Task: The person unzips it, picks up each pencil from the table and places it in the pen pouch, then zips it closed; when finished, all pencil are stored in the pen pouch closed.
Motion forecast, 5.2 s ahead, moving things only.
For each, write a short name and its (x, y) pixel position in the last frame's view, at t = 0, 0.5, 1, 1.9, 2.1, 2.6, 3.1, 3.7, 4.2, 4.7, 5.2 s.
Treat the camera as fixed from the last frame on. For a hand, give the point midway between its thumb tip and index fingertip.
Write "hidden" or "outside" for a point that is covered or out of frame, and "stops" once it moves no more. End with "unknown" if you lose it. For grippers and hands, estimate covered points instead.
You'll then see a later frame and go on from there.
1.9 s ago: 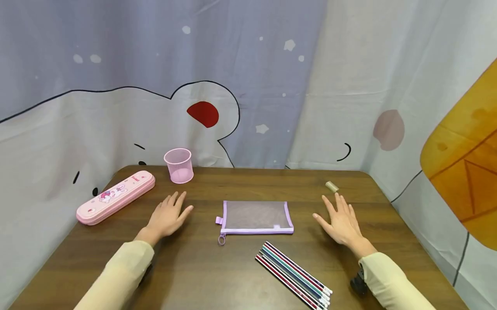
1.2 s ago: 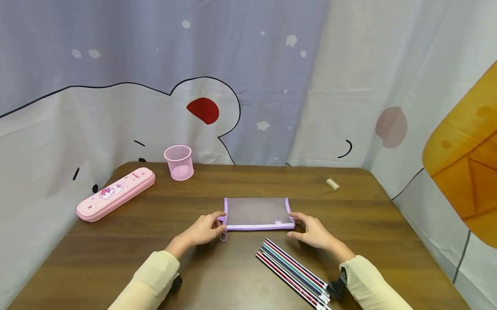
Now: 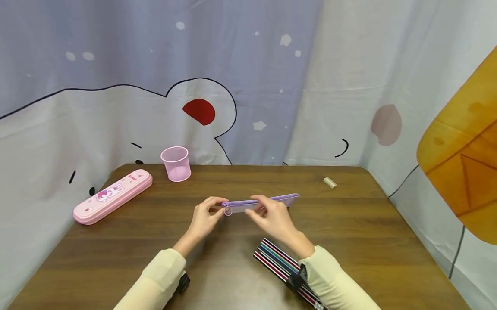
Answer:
purple mesh zipper pouch: (261, 202) (266, 203) (269, 204) (271, 205) (271, 205) (253, 206) (260, 204) (264, 204) (260, 212) stops
left hand: (227, 204) (230, 204) (232, 203) (234, 205) (234, 207) (224, 208) (224, 208) (230, 214) (244, 231) (258, 222) (250, 212)
right hand: (249, 203) (230, 205) (233, 206) (237, 202) (239, 203) (278, 197) (300, 194) (260, 210) (259, 217) (256, 223) (255, 225)

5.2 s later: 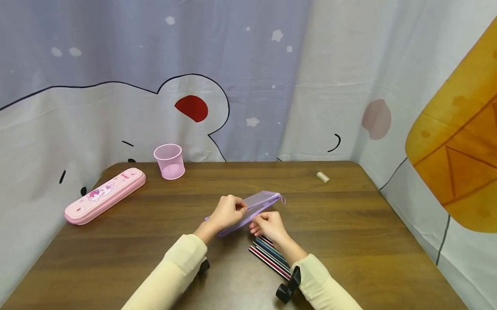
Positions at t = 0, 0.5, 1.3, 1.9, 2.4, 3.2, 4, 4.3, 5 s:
purple mesh zipper pouch: (252, 209) (246, 210) (245, 211) (240, 211) (241, 211) (250, 214) (247, 215) stops
blue patterned pencil: hidden hidden (290, 261) (289, 236) (281, 222) (259, 219) hidden hidden hidden
red striped pencil: (289, 254) (289, 254) (289, 254) (289, 254) (289, 254) (289, 254) (289, 254) (295, 257) (290, 244)
left hand: (244, 208) (240, 193) (241, 198) (235, 199) (237, 198) (251, 203) (246, 203) stops
right hand: (250, 220) (257, 225) (291, 257) (284, 233) (278, 218) (256, 210) (263, 235) (284, 257) (282, 243)

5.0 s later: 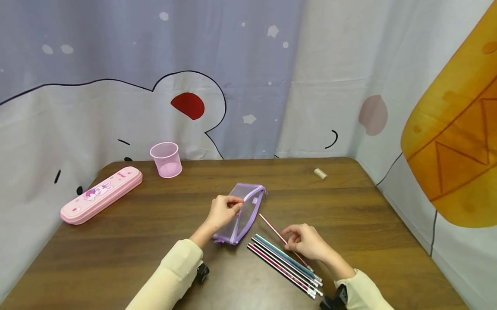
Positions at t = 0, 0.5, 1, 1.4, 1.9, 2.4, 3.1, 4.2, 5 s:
red striped pencil: (286, 242) (281, 217) (270, 224) (260, 220) (253, 219) hidden hidden hidden hidden
teal pencil: (288, 257) (288, 257) (288, 257) (288, 257) (288, 257) (288, 257) (290, 258) (281, 217) (251, 227)
left hand: (240, 203) (239, 201) (241, 200) (247, 203) (250, 205) (244, 204) (242, 204) (239, 201) (248, 208)
right hand: (280, 240) (278, 212) (267, 217) (257, 212) (254, 212) (275, 246) (286, 255) (277, 213) (250, 213)

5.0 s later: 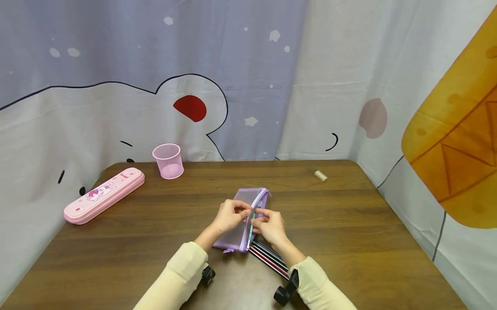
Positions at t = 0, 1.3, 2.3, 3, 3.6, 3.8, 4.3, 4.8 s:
dark blue pencil: (273, 252) (287, 263) (281, 222) (258, 223) (252, 222) hidden hidden hidden
black and silver pencil: (283, 260) (283, 260) (283, 260) (283, 260) (283, 260) (283, 260) (293, 268) (291, 268)
right hand: (251, 214) (287, 265) (276, 218) (253, 214) (247, 211) (249, 214) (277, 262) (280, 264)

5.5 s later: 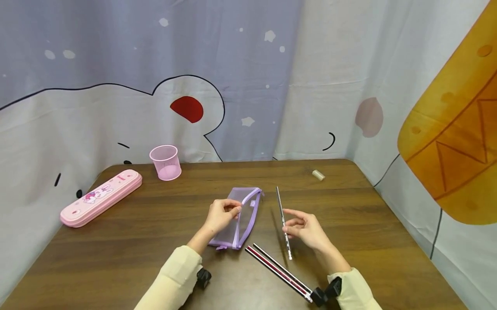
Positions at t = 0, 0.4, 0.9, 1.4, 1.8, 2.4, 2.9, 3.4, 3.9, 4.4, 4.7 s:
black and silver pencil: (283, 223) (282, 215) (258, 230) (251, 228) (245, 229) hidden hidden hidden hidden hidden hidden
black and silver pencil: (283, 269) (283, 269) (283, 269) (283, 269) (283, 269) (291, 271) (290, 273) (286, 243) (278, 217) (263, 229) (250, 227)
right hand: (279, 219) (279, 211) (254, 223) (248, 217) (246, 217) (278, 266) (283, 275) (279, 237) (275, 212) (259, 222) (247, 217)

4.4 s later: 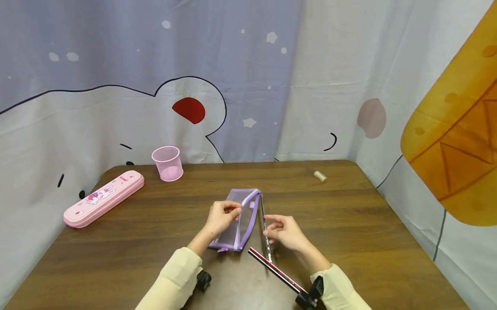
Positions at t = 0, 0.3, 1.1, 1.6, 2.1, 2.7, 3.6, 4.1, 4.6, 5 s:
black and silver pencil: (266, 228) (253, 227) (247, 225) (241, 230) hidden hidden hidden hidden hidden hidden
red striped pencil: (282, 273) (282, 273) (282, 273) (282, 273) (276, 277) (278, 276) (278, 233) (276, 223) (257, 230) (250, 226)
right hand: (261, 223) (249, 218) (249, 224) (245, 220) (269, 263) (281, 276) (276, 231) (272, 221) (254, 225) (247, 216)

